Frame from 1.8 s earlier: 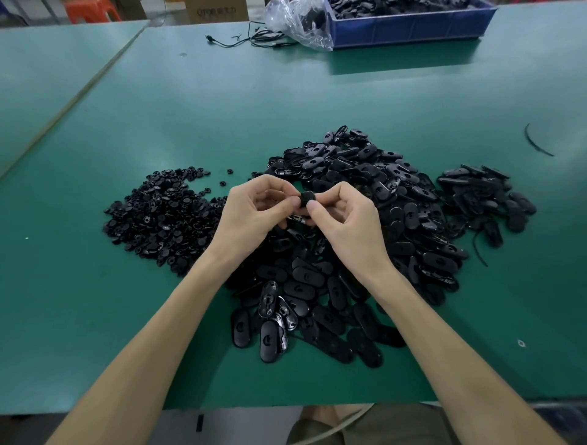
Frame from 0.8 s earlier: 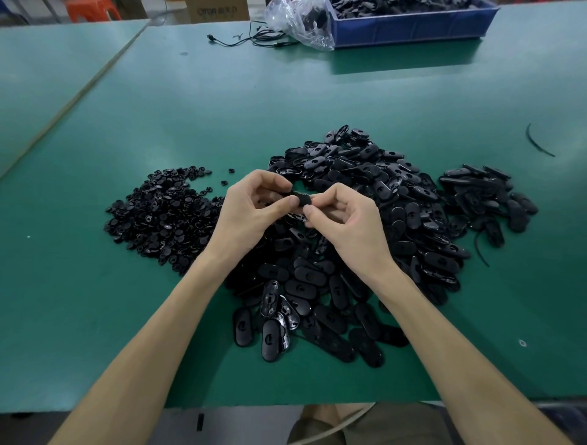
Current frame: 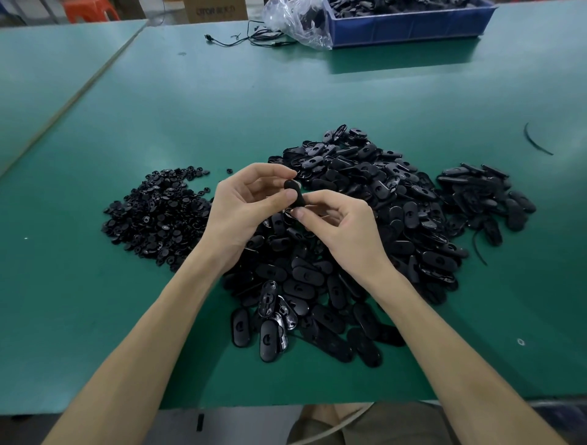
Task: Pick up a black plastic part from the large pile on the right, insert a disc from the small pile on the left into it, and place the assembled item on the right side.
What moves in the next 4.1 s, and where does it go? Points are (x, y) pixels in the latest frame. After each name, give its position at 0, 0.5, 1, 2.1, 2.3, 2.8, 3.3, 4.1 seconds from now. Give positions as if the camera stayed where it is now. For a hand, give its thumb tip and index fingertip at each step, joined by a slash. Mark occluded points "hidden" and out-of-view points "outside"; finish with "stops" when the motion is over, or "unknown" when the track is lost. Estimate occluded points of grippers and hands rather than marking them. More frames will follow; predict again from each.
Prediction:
black oval plastic part: (294, 193) (300, 198) (302, 199) (297, 205) (295, 205) (302, 199) (301, 202) (429, 161)
left hand: (293, 196)/(291, 176) (302, 208)/(304, 192) (297, 204)/(299, 200) (290, 209)/(301, 208) (290, 208)/(301, 205) (294, 205)/(304, 194) (293, 207)/(301, 200) (407, 171)/(413, 159)
right hand: (298, 212)/(294, 202) (305, 199)/(302, 203) (308, 198)/(306, 203) (304, 202)/(306, 211) (304, 204)/(306, 211) (313, 196)/(311, 204) (310, 199)/(310, 207) (314, 222)/(313, 231)

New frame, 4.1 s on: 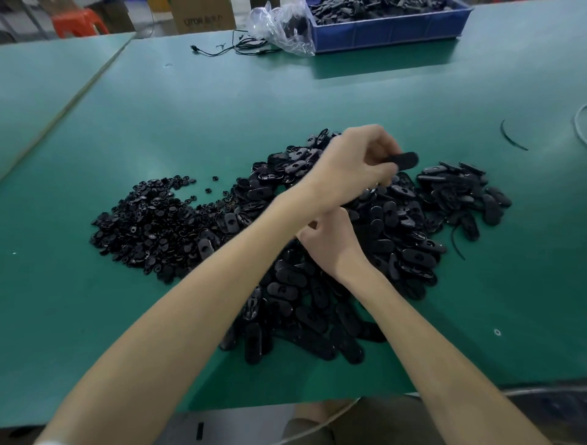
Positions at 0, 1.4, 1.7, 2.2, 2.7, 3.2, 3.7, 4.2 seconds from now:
black oval plastic part: (401, 161) (462, 207) stops
black oval plastic part: hidden hidden (289, 223) (287, 215) (287, 209) (295, 198) stops
small black disc: hidden hidden hidden hidden hidden (241, 184) (249, 181) (262, 193)
left hand: (384, 172)/(389, 160) (219, 191)/(222, 186) (224, 195)/(223, 195) (212, 193)/(216, 194) (214, 179)/(223, 184) (232, 180)/(241, 182) (245, 180)/(251, 178) (255, 194)/(264, 181)
right hand: (298, 225)/(296, 234) (278, 226)/(281, 208) (284, 224)/(279, 216) (289, 216)/(282, 210) (290, 212)/(284, 205) (299, 206)/(297, 190) stops

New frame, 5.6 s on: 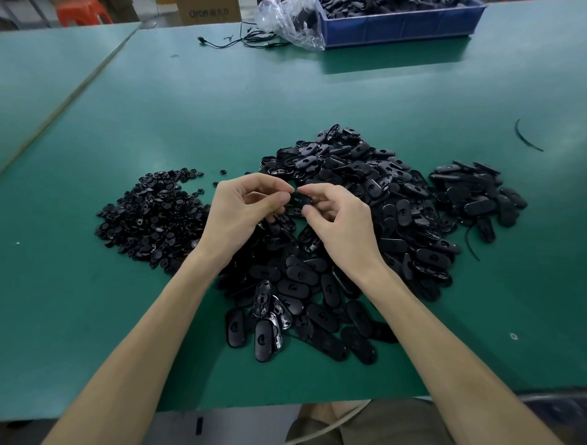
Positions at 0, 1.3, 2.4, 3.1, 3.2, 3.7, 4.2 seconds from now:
right hand: (307, 207)/(301, 188) (301, 211)/(299, 194) (298, 210)/(297, 196) (293, 206)/(301, 205) (298, 201)/(303, 201) (305, 195)/(300, 198) (309, 193)/(304, 196)

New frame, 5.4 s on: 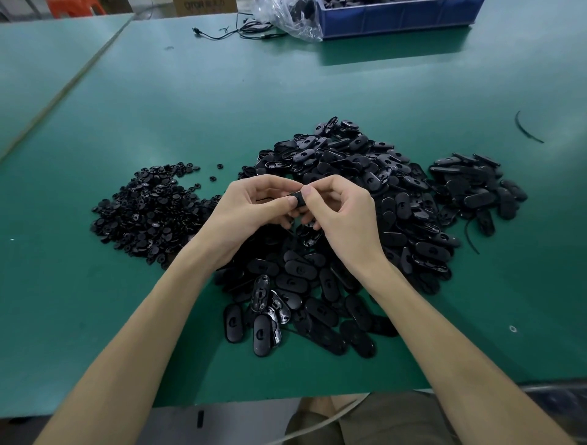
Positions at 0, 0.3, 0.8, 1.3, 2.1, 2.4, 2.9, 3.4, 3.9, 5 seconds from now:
black oval plastic part: (299, 198) (297, 200) (294, 203) (296, 199) (297, 194) (298, 196) (297, 200) (296, 199) (302, 173) (465, 184)
left hand: (292, 203)/(301, 193) (291, 203)/(299, 194) (289, 206)/(298, 198) (290, 203)/(297, 193) (285, 197)/(297, 189) (290, 200)/(298, 192) (292, 203)/(295, 196) (292, 201)/(297, 198) (294, 180)/(295, 178) (441, 154)/(457, 146)
right hand: (308, 187)/(304, 194) (305, 189)/(302, 197) (299, 196)/(301, 203) (303, 190)/(303, 198) (311, 180)/(309, 189) (309, 182)/(309, 194) (303, 186)/(307, 200) (302, 187)/(307, 200) (306, 186)/(301, 187) (298, 210)/(297, 201)

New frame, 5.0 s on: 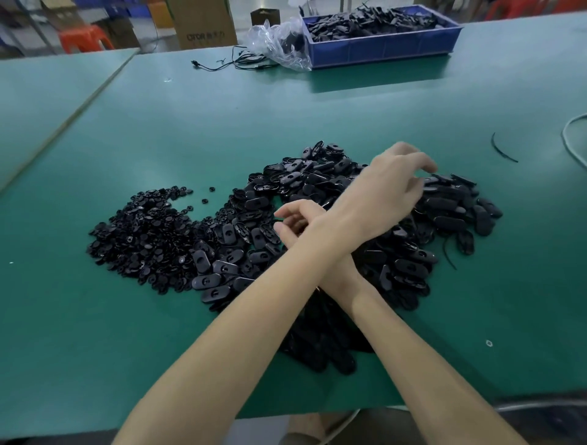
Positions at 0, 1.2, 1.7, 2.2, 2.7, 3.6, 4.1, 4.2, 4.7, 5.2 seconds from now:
small black disc: hidden hidden (239, 188) (277, 210) (278, 207) (279, 213) (270, 206) (271, 207) (271, 202) (280, 212)
left hand: (413, 176)/(428, 168) (223, 207)/(215, 212) (239, 186)/(232, 188) (276, 216)/(271, 205) (274, 214)/(277, 200) (275, 217)/(276, 210) (268, 211)/(268, 202) (269, 211)/(267, 205) (268, 206)/(269, 198) (277, 217)/(278, 209)
right hand: (283, 230)/(283, 221) (289, 214)/(282, 214) (297, 211)/(289, 204) (297, 212)/(291, 203) (298, 213)/(290, 202) (298, 212)/(289, 204) stops

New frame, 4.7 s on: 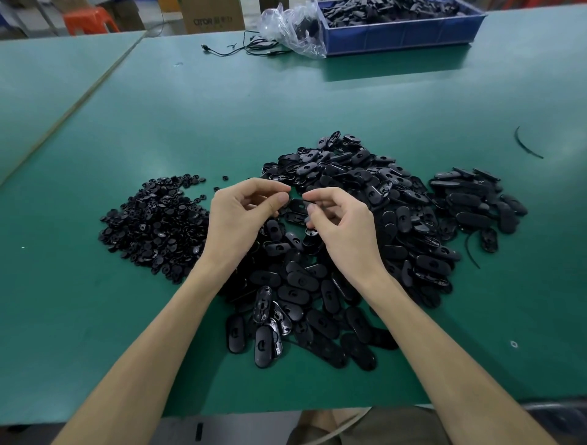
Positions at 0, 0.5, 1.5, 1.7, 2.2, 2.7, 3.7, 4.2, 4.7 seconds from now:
small black disc: (289, 193) (297, 203) (297, 207) (293, 205) (299, 207) hidden hidden hidden hidden
left hand: (286, 198)/(287, 189) (294, 209)/(296, 200) (293, 210)/(293, 208) (289, 207)/(288, 206) (295, 211)/(298, 207) (293, 209)/(290, 205) (297, 205)/(292, 194) (295, 206)/(302, 191) (292, 209)/(300, 192)
right hand: (312, 207)/(305, 197) (312, 208)/(307, 196) (307, 213)/(303, 199) (309, 212)/(303, 198) (309, 212)/(303, 199) (306, 214)/(303, 202) (298, 210)/(306, 205) (307, 196)/(306, 201) (314, 195)/(310, 202)

